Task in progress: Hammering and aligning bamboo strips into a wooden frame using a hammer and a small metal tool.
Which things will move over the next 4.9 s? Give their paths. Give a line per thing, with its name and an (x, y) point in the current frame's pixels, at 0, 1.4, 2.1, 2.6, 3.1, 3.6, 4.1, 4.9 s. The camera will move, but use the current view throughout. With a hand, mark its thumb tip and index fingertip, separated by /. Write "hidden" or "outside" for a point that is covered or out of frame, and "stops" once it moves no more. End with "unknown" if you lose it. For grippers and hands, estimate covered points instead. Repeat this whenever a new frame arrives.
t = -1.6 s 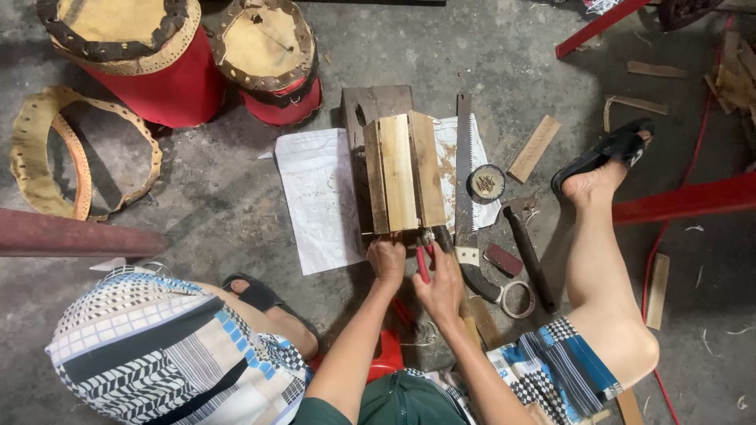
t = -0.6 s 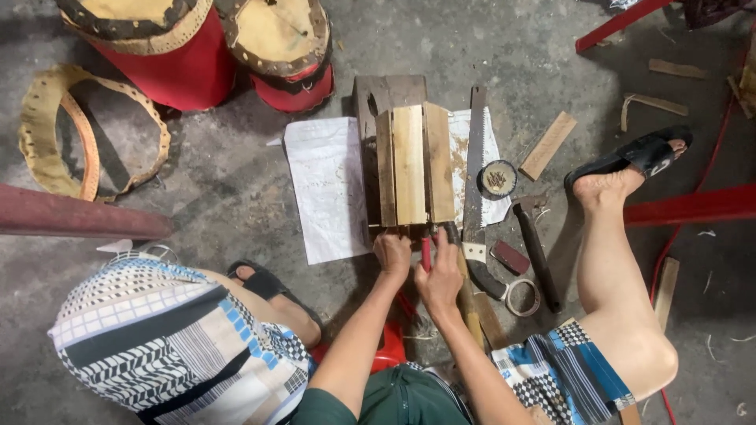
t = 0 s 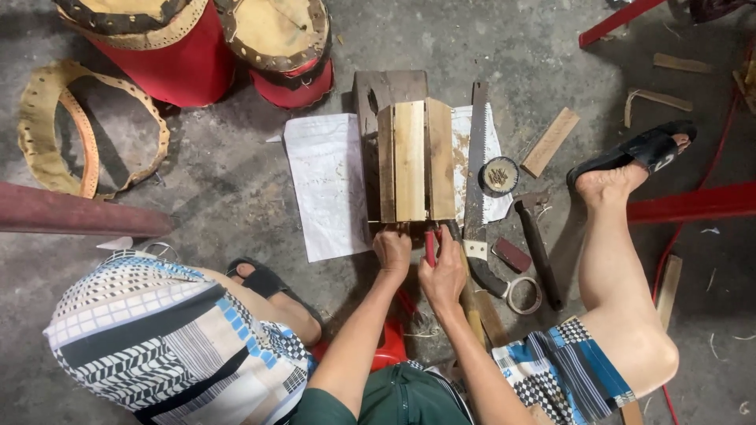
right hand: (429, 258)/(443, 225) (419, 261)/(434, 225) stops

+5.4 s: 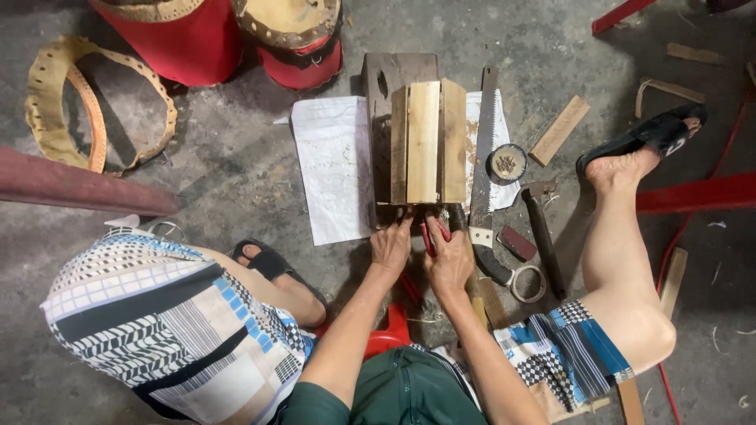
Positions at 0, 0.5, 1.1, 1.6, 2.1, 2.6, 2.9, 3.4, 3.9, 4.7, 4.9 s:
red-handled pliers: (432, 233) (440, 232) (438, 233) (437, 231) (444, 232) (450, 235) (438, 233) (440, 259) (427, 275) stops
left hand: (403, 232)/(411, 208) (405, 232)/(413, 208) (407, 232)/(413, 206) (406, 201)/(392, 187) (406, 208)/(393, 185) (405, 208)/(394, 184) (404, 206)/(393, 183) (402, 207)/(396, 198) (400, 208)/(398, 195) stops
right hand: (430, 252)/(429, 219) (436, 247)/(439, 213) (436, 254)/(435, 217) (431, 255)/(433, 218) (437, 249)/(444, 211) (442, 259)/(450, 220) (432, 251)/(433, 214) (437, 275)/(447, 264) (429, 222)/(433, 221) (448, 210)/(455, 198) (449, 209)/(452, 200)

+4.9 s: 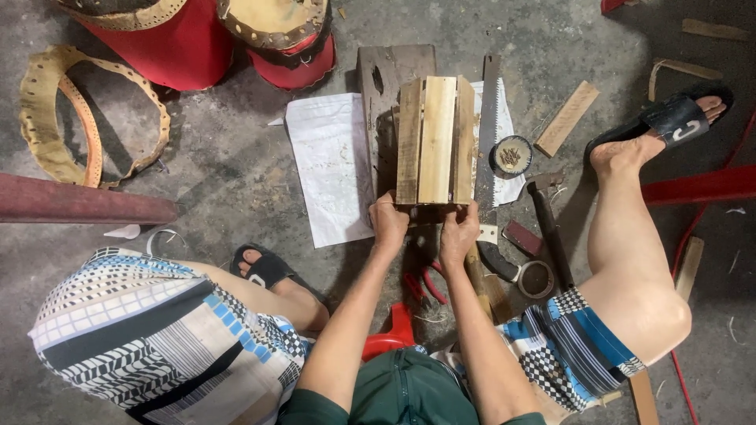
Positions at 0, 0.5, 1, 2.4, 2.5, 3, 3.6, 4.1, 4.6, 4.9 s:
red-handled pliers: (430, 274) (430, 274) hidden (439, 239) (432, 234) (435, 228) (438, 230) (446, 232) (433, 261) hidden
right hand: (451, 209)/(455, 199) (420, 211)/(416, 206) (422, 214)/(417, 216) (430, 261)/(443, 228) (424, 254)/(441, 222) (425, 242)/(447, 208) (428, 247)/(445, 215) (435, 252)/(453, 217) (435, 278)/(445, 268) (430, 217)/(436, 207)

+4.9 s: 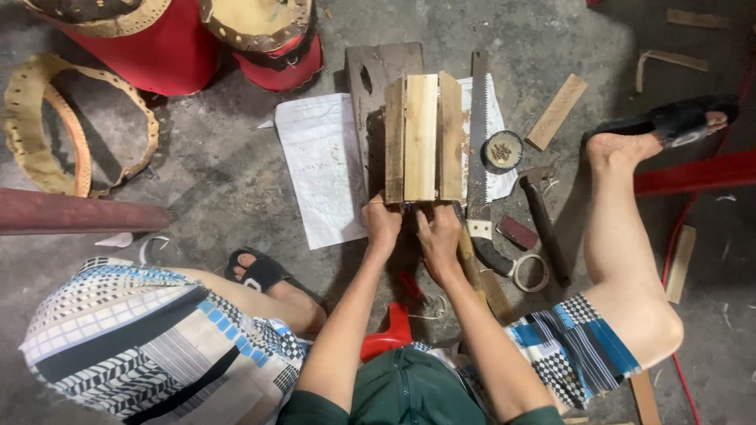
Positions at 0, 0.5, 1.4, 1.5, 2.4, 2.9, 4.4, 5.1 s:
wooden slat drum frame: (423, 139) (424, 140) (425, 138) (426, 140) (438, 141) (433, 141) (421, 143) (422, 142)
right hand: (423, 215)/(429, 205) (420, 216)/(423, 222) (443, 231)/(443, 225) (448, 225)/(450, 216) (419, 222)/(427, 216) (423, 223)/(427, 225) (468, 203)/(462, 207) (467, 204)/(461, 206)

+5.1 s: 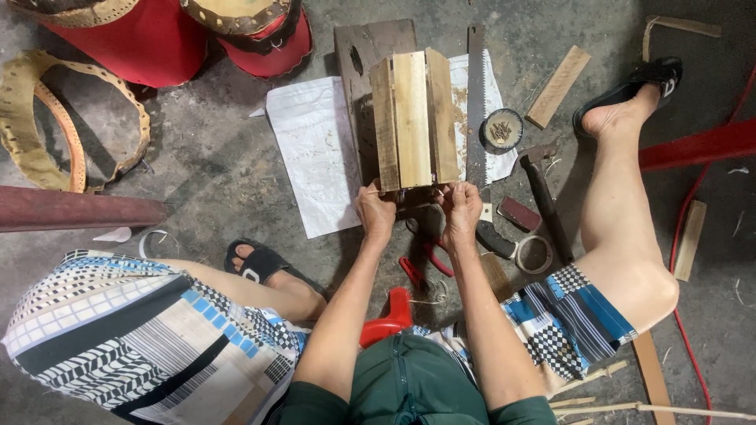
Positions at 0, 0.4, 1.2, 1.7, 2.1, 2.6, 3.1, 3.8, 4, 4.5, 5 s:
red-handled pliers: (429, 248) (429, 248) (429, 248) (429, 248) (429, 248) (429, 248) (429, 248) (417, 238) (418, 239) (438, 232) (449, 177)
left hand: (388, 194)/(390, 188) (390, 190)/(390, 183) (389, 190)/(388, 182) (390, 191)/(388, 183) (390, 193)/(387, 181) (390, 190)/(386, 182) (394, 192)/(384, 178) (393, 194)/(382, 180) (394, 192)/(380, 179) (390, 196)/(366, 177) (388, 187)/(380, 189)
right hand: (462, 184)/(456, 187) (429, 200)/(430, 198) (423, 194)/(416, 194) (419, 200)/(418, 203) (416, 196)/(414, 202) (414, 194)/(416, 201) (417, 202)/(421, 204) (421, 253)/(435, 225) (426, 259)/(438, 238) (451, 221)/(455, 220) (440, 160)/(460, 168)

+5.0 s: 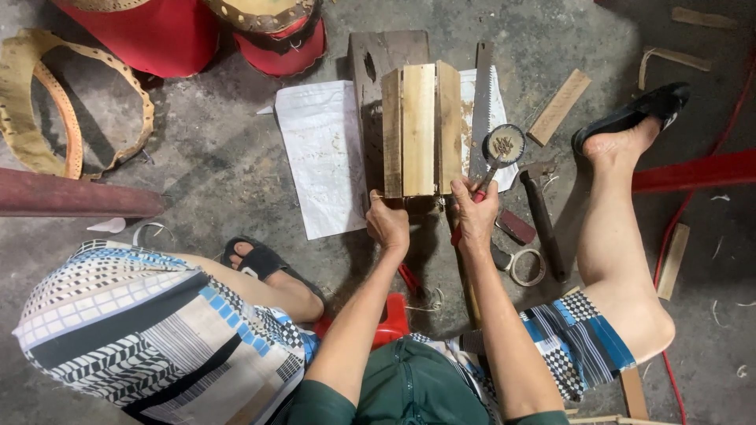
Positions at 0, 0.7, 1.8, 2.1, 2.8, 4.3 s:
red-handled pliers: (476, 201) (477, 200) (436, 251) (431, 254) (477, 339) (441, 259)
left hand: (394, 199)/(386, 199) (405, 214)/(403, 210) (403, 221)/(404, 221) (404, 221)/(403, 218) (400, 222)/(403, 226) (399, 219)/(398, 227)
right hand: (452, 177)/(469, 185) (453, 179)/(471, 188) (417, 270)/(447, 252) (433, 260)/(435, 254) (478, 329)/(481, 328) (439, 247)/(422, 245)

